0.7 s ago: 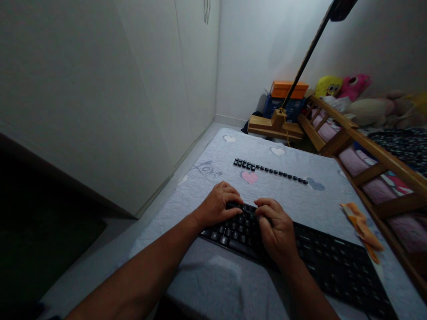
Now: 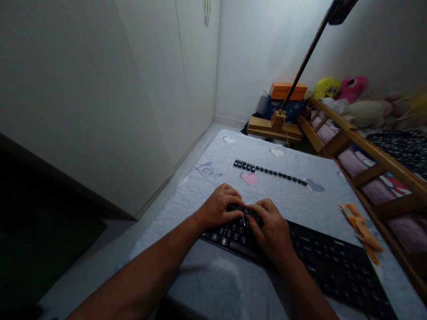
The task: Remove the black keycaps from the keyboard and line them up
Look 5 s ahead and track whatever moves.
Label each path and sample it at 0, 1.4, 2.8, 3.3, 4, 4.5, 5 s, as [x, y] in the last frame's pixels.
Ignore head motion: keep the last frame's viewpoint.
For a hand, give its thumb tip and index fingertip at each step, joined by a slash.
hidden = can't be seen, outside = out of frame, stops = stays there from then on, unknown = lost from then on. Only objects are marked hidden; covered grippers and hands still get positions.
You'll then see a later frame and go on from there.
wire keycap puller with black handle: [259, 219] [267, 175] [269, 175] [302, 191] [279, 225] [270, 228] [269, 229]
black keycap: [245, 211] [257, 171] stops
left hand: [244, 215]/[246, 208] [227, 189]/[230, 185] [227, 190]/[230, 185] [228, 191]/[230, 188] stops
right hand: [250, 215]/[247, 209] [261, 173]/[259, 172] [264, 170]/[261, 170] [299, 179]/[286, 188] [264, 223]/[262, 221] [259, 228]/[256, 225] [260, 228]/[256, 227]

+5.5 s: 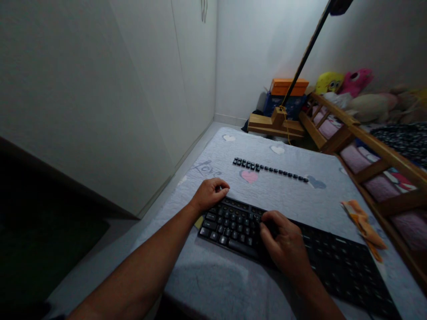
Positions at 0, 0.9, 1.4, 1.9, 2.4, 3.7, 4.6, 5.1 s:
wire keycap puller with black handle: [272, 228] [270, 226] [267, 225] [268, 221] [269, 218] [277, 214] [280, 218] [272, 214]
black keycap: hidden hidden [252, 217] [252, 217] [252, 215] [258, 212] [256, 207] [256, 209]
left hand: [227, 191]/[229, 190] [227, 191]/[229, 190] [227, 191]/[229, 191] [230, 194]/[233, 193] [246, 204]/[249, 204] [253, 217]/[258, 210] [254, 211]/[256, 205] [254, 212]/[257, 205]
right hand: [264, 225]/[262, 226] [259, 224]/[257, 223] [257, 222]/[256, 220] [257, 220]/[256, 221] [258, 218]/[256, 222] [264, 212]/[264, 214] [272, 217]/[267, 218] [262, 212]/[258, 208]

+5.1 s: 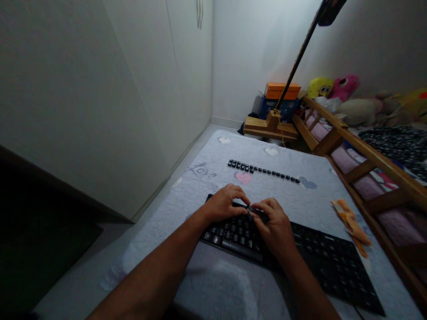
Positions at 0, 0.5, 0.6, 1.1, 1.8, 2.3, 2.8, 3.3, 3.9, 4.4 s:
wire keycap puller with black handle: [264, 214] [270, 179] [268, 176] [264, 172] [264, 173] [265, 173] [286, 171] [289, 223] [275, 229] [270, 230]
black keycap: [249, 209] [259, 178] [259, 175] stops
left hand: [247, 212]/[249, 205] [221, 180]/[222, 180] [221, 180]/[222, 181] [220, 180]/[222, 181] [221, 181]/[223, 182] [221, 181]/[223, 182] [221, 182]/[223, 182] [222, 183]/[223, 183] [231, 193]/[233, 192] [231, 196]/[232, 197]
right hand: [254, 212]/[251, 208] [262, 180]/[261, 178] [261, 177]/[260, 175] [260, 173]/[258, 172] [259, 173]/[257, 172] [260, 174]/[257, 173] [282, 168]/[273, 169] [282, 216]/[276, 217] [262, 226]/[261, 226] [257, 228]/[256, 226]

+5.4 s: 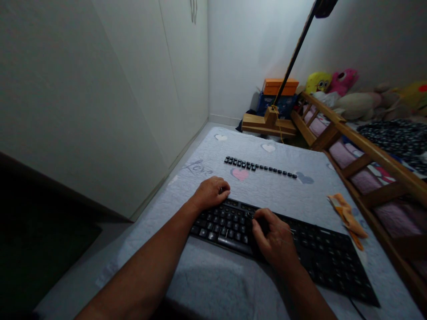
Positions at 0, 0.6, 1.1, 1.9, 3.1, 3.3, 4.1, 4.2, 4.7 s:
wire keycap puller with black handle: [266, 224] [265, 222] [265, 217] [262, 218] [266, 213] [265, 215] [268, 220] [270, 219] [261, 216]
black keycap: hidden hidden [247, 215] [247, 215] [245, 211] stops
left hand: [228, 193]/[228, 193] [227, 193]/[228, 193] [228, 193]/[228, 193] [231, 197]/[231, 198] [240, 213]/[244, 205] [242, 217]/[246, 208] [241, 212]/[244, 207] [242, 213]/[244, 208] [244, 215]/[247, 209]
right hand: [256, 220]/[255, 221] [255, 219]/[255, 222] [253, 216]/[254, 218] [252, 218]/[250, 217] [253, 214]/[252, 214] [251, 215]/[250, 214] [264, 219]/[260, 226] [264, 219]/[257, 222] [250, 214]/[247, 209]

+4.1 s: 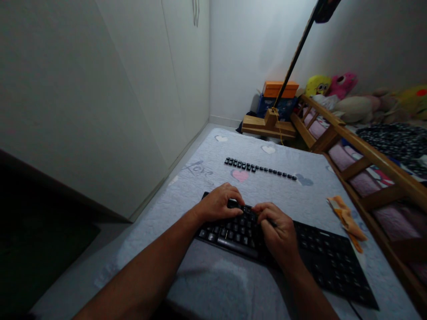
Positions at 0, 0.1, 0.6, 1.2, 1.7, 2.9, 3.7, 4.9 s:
wire keycap puller with black handle: [268, 221] [270, 220] [260, 217] [271, 173] [267, 171] [266, 170] [291, 214] [271, 228]
black keycap: [246, 209] [243, 208] [245, 210] [260, 172] stops
left hand: [241, 213]/[244, 208] [241, 214]/[244, 209] [244, 216]/[246, 211] [221, 182]/[224, 179] [222, 183]/[224, 181] [223, 185]/[224, 182] [225, 189]/[228, 186] [231, 199]/[234, 196]
right hand: [264, 220]/[259, 227] [264, 220]/[257, 223] [250, 215]/[247, 210] [263, 175]/[262, 172] [262, 172]/[260, 171] [262, 172]/[258, 171] [290, 205]/[279, 209] [263, 228]/[259, 229]

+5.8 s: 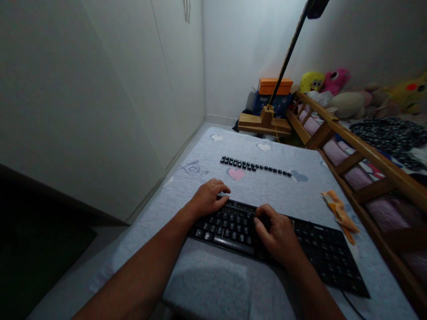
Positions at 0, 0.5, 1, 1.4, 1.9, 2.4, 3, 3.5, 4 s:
wire keycap puller with black handle: [268, 221] [266, 220] [267, 215] [267, 213] [268, 211] [267, 214] [265, 217] [272, 219] [258, 212]
black keycap: hidden [250, 216] [250, 216] [250, 216] [251, 214] [247, 211] [244, 213] [242, 209] [244, 208]
left hand: [227, 198]/[229, 195] [227, 199]/[230, 196] [228, 200]/[230, 198] [228, 200]/[230, 199] [228, 201]/[230, 199] [234, 209]/[237, 202] [240, 215]/[242, 211] [240, 213]/[243, 209] [241, 212]/[243, 206]
right hand: [256, 220]/[256, 221] [255, 220]/[253, 218] [255, 216]/[254, 217] [255, 215]/[255, 216] [256, 214]/[256, 214] [255, 215]/[253, 215] [251, 216]/[250, 216] [265, 216]/[258, 220] [249, 211]/[244, 206]

